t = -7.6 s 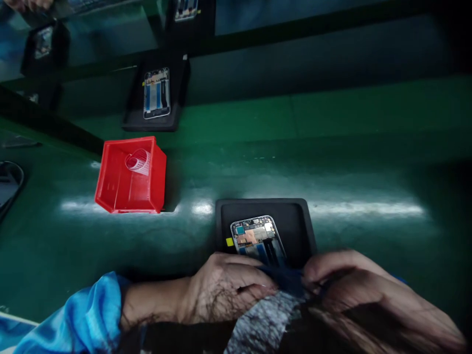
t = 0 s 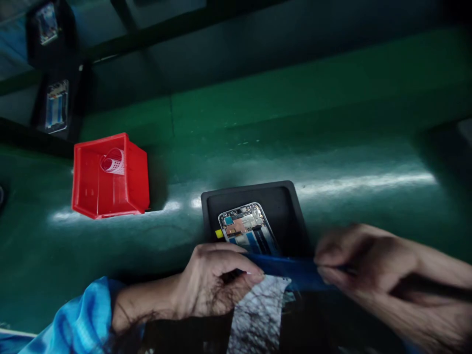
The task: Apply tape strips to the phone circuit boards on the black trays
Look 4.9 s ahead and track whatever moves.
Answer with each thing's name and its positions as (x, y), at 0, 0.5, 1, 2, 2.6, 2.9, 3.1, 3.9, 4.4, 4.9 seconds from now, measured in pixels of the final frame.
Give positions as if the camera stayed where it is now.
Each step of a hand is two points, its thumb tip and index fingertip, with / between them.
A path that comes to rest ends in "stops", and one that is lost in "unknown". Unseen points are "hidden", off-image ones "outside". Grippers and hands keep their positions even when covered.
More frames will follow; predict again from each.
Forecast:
blue tape backing sheet with white label: (286, 303) (284, 301) (279, 299) (270, 305) (270, 304) (271, 304) (270, 304) (282, 303) stops
black tweezers: hidden (322, 205) (354, 238) (333, 272) (333, 263) (330, 263) (330, 266) (320, 212) (316, 214) (316, 221)
left hand: (255, 284)/(262, 281) (259, 293)/(265, 287) (258, 282)/(262, 282) (250, 265)/(256, 262) (253, 268)/(258, 261) (250, 264)/(257, 260) (250, 268)/(257, 263) (252, 289)/(265, 278) (249, 286)/(264, 276) (248, 286)/(264, 275)

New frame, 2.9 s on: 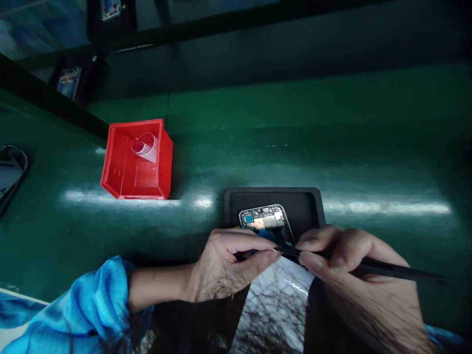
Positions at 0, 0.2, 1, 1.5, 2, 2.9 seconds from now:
blue tape backing sheet with white label: (295, 300) (294, 300) (303, 302) stops
black tweezers: (367, 266) (367, 269) (357, 217) (351, 219) (350, 225) (349, 227)
left hand: (275, 259)/(280, 257) (274, 263)/(281, 260) (271, 285)/(285, 275) stops
right hand: (303, 261)/(337, 274) (305, 264)/(339, 276) (297, 210)/(316, 217) (295, 212)/(310, 219) (295, 219)/(310, 227) (294, 218)/(309, 229)

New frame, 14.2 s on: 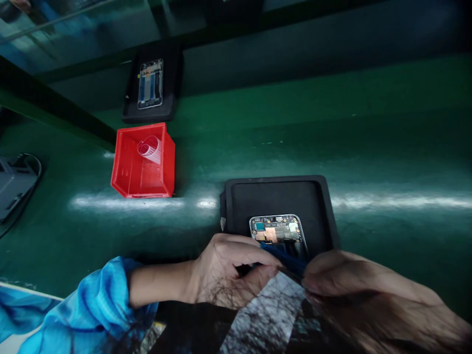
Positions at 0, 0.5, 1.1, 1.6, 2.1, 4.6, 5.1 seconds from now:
blue tape backing sheet with white label: (291, 313) (291, 312) (301, 309) (305, 299) (305, 298) (265, 313) (310, 353)
black tweezers: (385, 295) (395, 271) (406, 245) (389, 231) (389, 234) (337, 44) (310, 204)
black tray with phone board: (279, 225) (279, 225) (279, 225) (279, 225) (279, 225) (277, 59) (274, 56)
left hand: (272, 274)/(281, 272) (272, 273)/(282, 270) (272, 277)/(285, 275) (271, 276)/(284, 273) (268, 275)/(284, 272) (249, 302)/(259, 296) (260, 329)/(275, 323)
right hand: (337, 309)/(330, 314) (334, 308)/(326, 311) (329, 243)/(363, 254) (316, 222)/(338, 233) (314, 224)/(336, 235) (315, 38)/(316, 35) (283, 197)/(273, 190)

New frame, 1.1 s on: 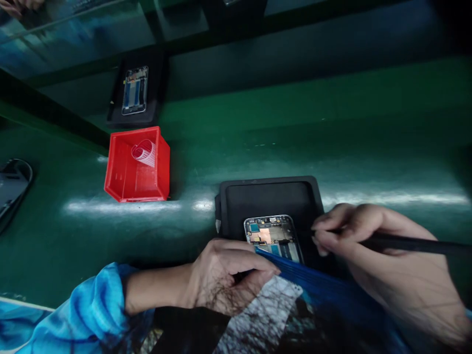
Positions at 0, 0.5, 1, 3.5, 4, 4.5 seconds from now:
blue tape backing sheet with white label: (295, 310) (299, 299) (299, 299) (261, 315) outside (288, 307)
black tweezers: (391, 243) (376, 229) (376, 232) (323, 51) (302, 205) (417, 329)
black tray with phone board: (271, 228) (271, 228) (271, 228) (267, 65) (264, 62) (264, 62)
left hand: (267, 279)/(279, 276) (266, 277)/(279, 274) (263, 276)/(279, 273) (245, 304)/(255, 298) (256, 332)/(271, 325) (268, 264)/(275, 260)
right hand: (320, 243)/(352, 252) (307, 222)/(329, 233) (306, 224)/(327, 235) (302, 45)/(303, 42) (276, 198)/(267, 191) (372, 316)/(375, 316)

